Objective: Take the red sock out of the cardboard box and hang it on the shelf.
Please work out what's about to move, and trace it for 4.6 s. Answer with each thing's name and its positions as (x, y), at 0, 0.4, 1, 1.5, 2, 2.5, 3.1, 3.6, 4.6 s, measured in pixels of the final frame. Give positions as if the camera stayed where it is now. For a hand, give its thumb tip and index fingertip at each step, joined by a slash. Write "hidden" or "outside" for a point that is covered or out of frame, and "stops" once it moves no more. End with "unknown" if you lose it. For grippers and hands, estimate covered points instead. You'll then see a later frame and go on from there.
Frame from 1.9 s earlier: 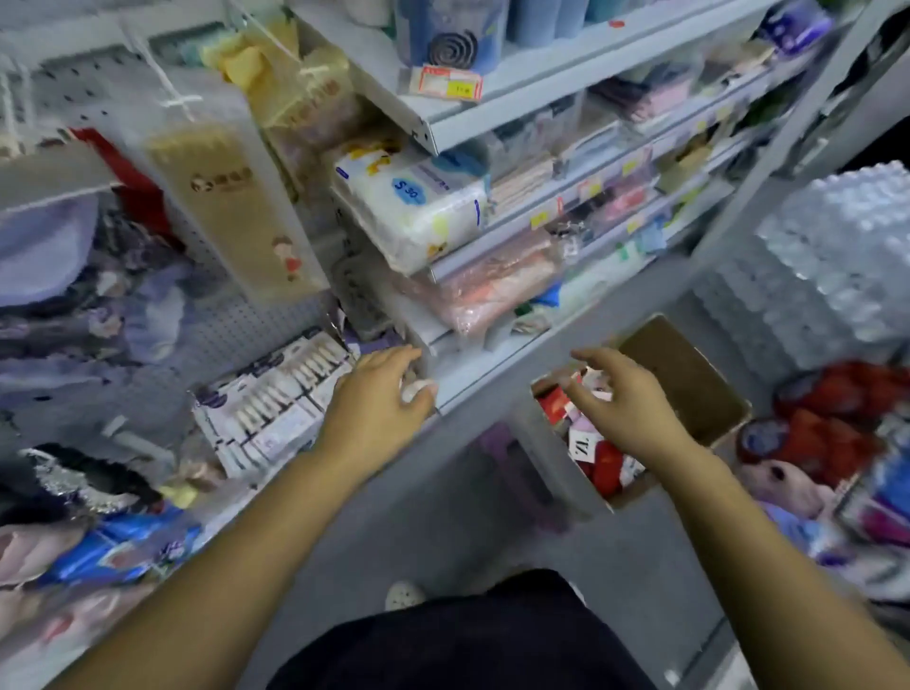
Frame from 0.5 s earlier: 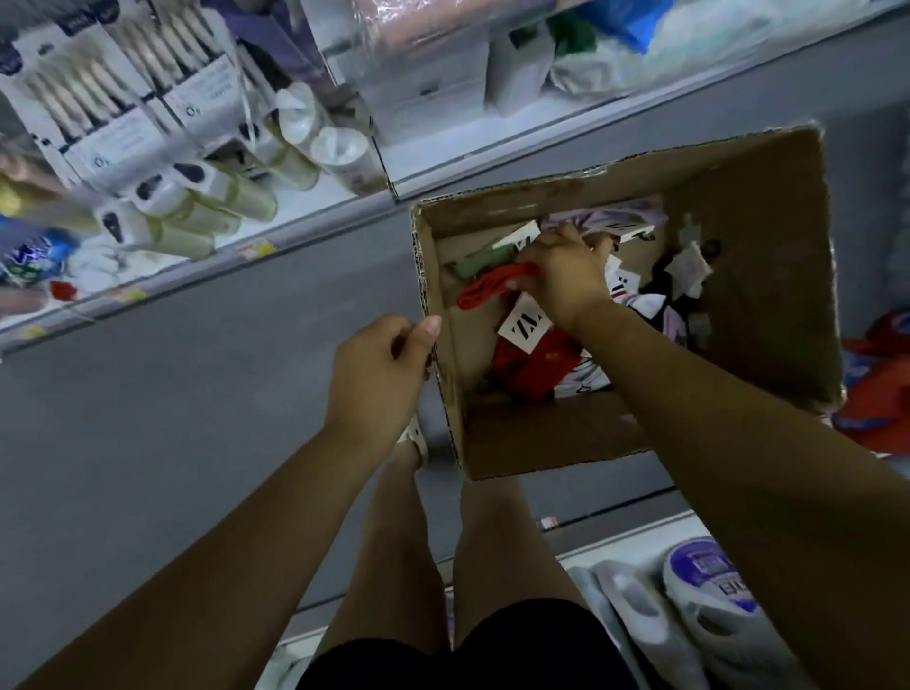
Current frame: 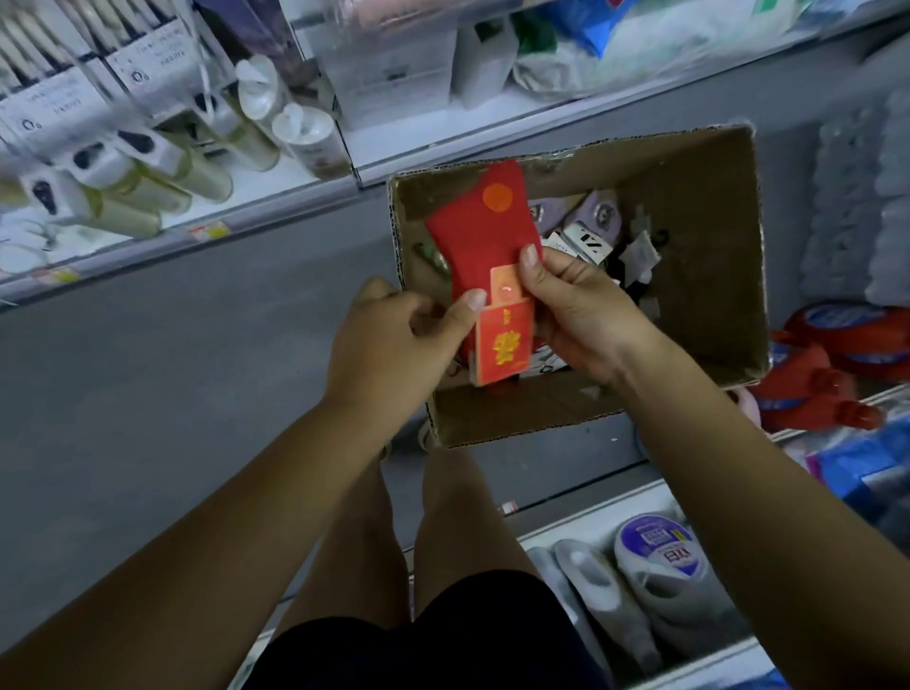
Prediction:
red socks with red and gold label: (488, 263) (411, 264) (411, 263) (405, 316) (438, 380) (107, 478) hidden hidden hidden
red socks with dark brown label: (501, 350) (501, 350) (490, 354) (593, 318) (615, 498) (316, 556) hidden hidden hidden
left hand: (480, 294)/(448, 331) (415, 302)/(397, 324) (413, 293)/(400, 300) (420, 333)/(423, 340) (432, 349)/(487, 371) (247, 596)/(242, 474) unknown
right hand: (518, 257)/(489, 271) (498, 336)/(496, 324) (505, 364)/(505, 340) (608, 295)/(573, 276) (645, 538)/(598, 443) (374, 519)/(284, 450) unknown

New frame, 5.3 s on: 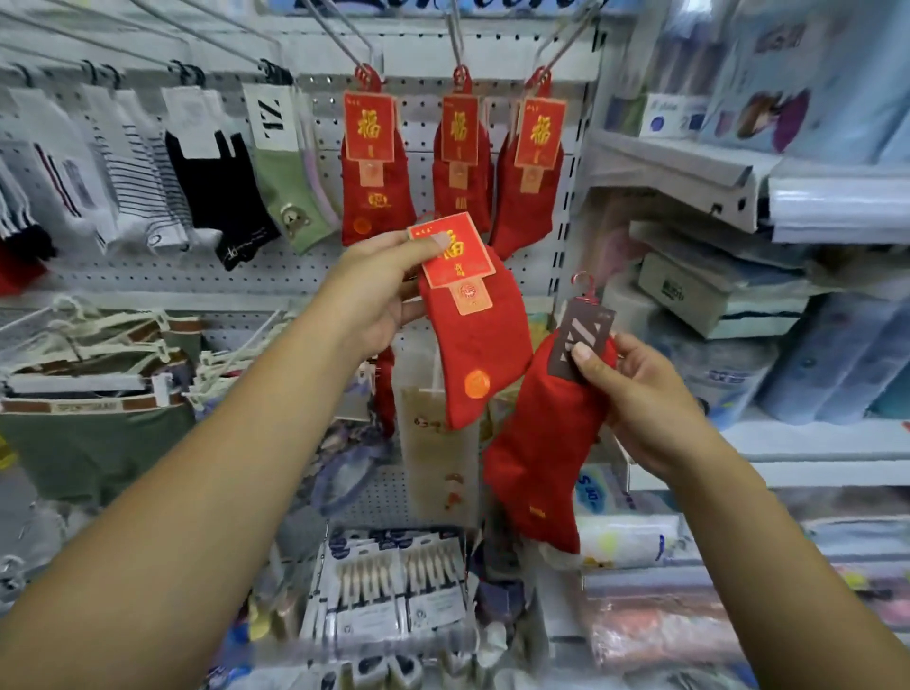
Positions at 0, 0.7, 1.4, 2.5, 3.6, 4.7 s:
red socks with red and gold label: (473, 320) (544, 183) (524, 181) hidden hidden hidden
red socks with dark brown label: (547, 434) (559, 314) (565, 332) (38, 498) outside outside
left hand: (444, 244)/(445, 240) (564, 110)/(562, 103) (532, 138)/(513, 117) outside outside outside
right hand: (575, 351)/(564, 328) (584, 227)/(592, 221) (585, 255)/(591, 249) (85, 329)/(68, 331) outside outside

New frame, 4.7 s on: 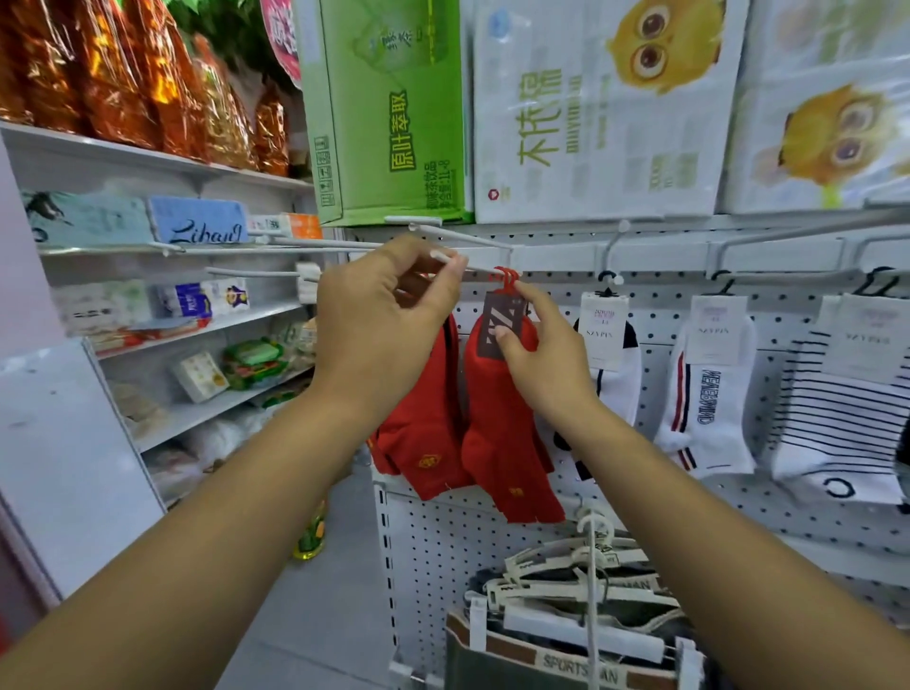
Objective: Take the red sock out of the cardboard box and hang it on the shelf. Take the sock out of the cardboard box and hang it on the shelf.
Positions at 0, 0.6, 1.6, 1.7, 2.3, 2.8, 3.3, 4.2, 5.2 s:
red socks with dark brown label: (500, 413) (498, 446) stops
left hand: (453, 257)/(455, 260) (429, 385)/(424, 340) unknown
right hand: (505, 332)/(513, 284) (522, 409)/(561, 355) unknown

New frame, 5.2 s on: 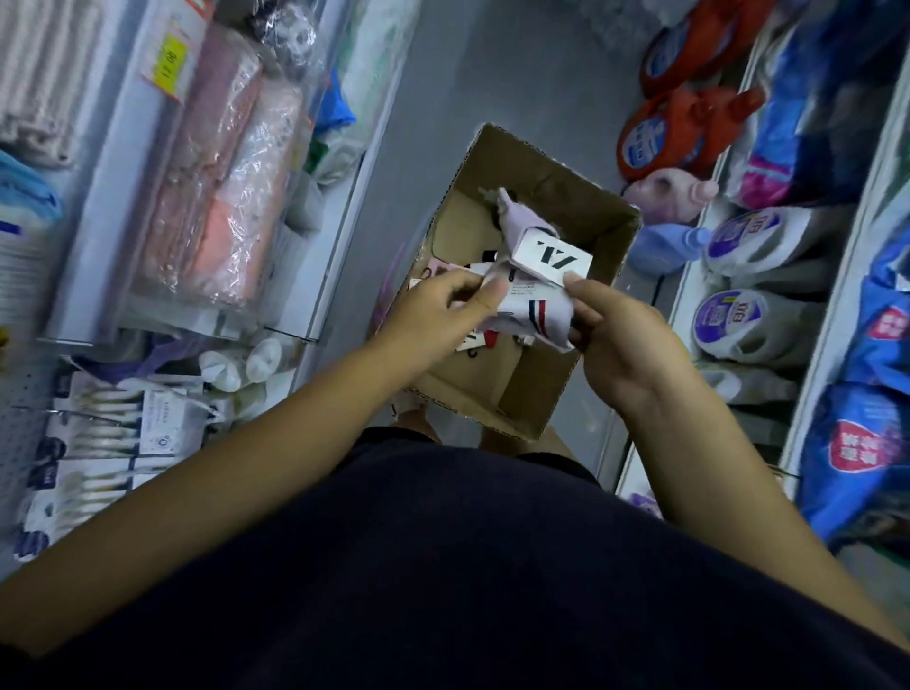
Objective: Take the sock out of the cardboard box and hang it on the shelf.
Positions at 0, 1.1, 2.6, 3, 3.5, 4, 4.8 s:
lilac bear socks: (529, 235) (563, 430) outside outside hidden hidden hidden
white socks with red and black stripes: (529, 306) (460, 440) outside outside outside hidden hidden
left hand: (501, 284)/(499, 297) (515, 546)/(501, 490) outside outside unknown
right hand: (560, 283)/(550, 289) (625, 432)/(622, 442) outside unknown

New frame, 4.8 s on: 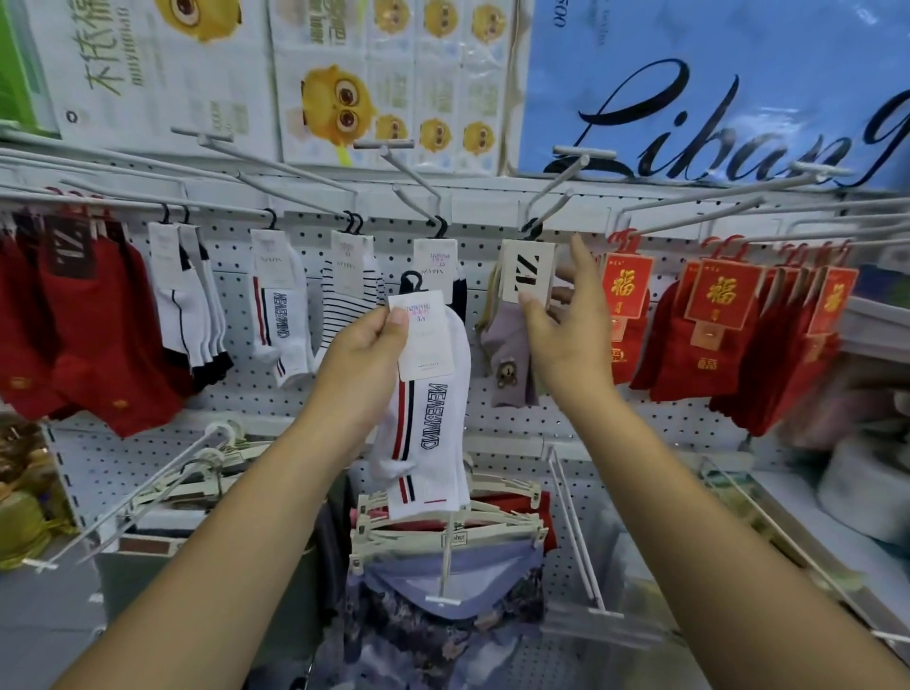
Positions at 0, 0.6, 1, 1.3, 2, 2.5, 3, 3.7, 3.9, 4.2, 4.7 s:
white socks with red and black stripes: (424, 410) (359, 418) (328, 322) (327, 336) (337, 331) (337, 331) hidden hidden hidden hidden hidden
left hand: (402, 308)/(431, 315) (296, 298)/(325, 324) (152, 212)/(141, 216) (147, 189)/(150, 195) (210, 339)/(214, 319) outside unknown
right hand: (528, 294)/(570, 241) (331, 321)/(330, 285) (281, 247)/(284, 211) (265, 249)/(271, 217) (277, 354)/(299, 330) outside unknown

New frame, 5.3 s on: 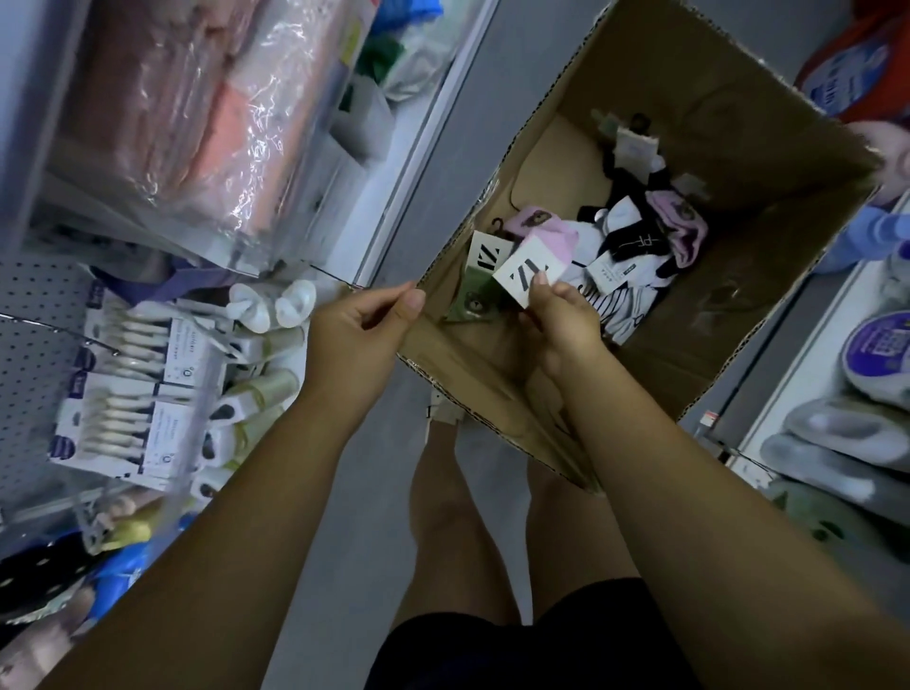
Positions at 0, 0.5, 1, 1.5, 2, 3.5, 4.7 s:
pink bear socks: (545, 246) (495, 251) (567, 328) (606, 493) outside outside hidden
green bear socks: (476, 287) (476, 287) (496, 427) outside outside hidden hidden
left hand: (417, 296)/(415, 275) (417, 295)/(416, 280) (502, 367)/(501, 397) outside/(426, 688) outside unknown
right hand: (530, 282)/(530, 287) (482, 298)/(492, 307) (580, 428)/(585, 450) outside/(570, 668) outside unknown

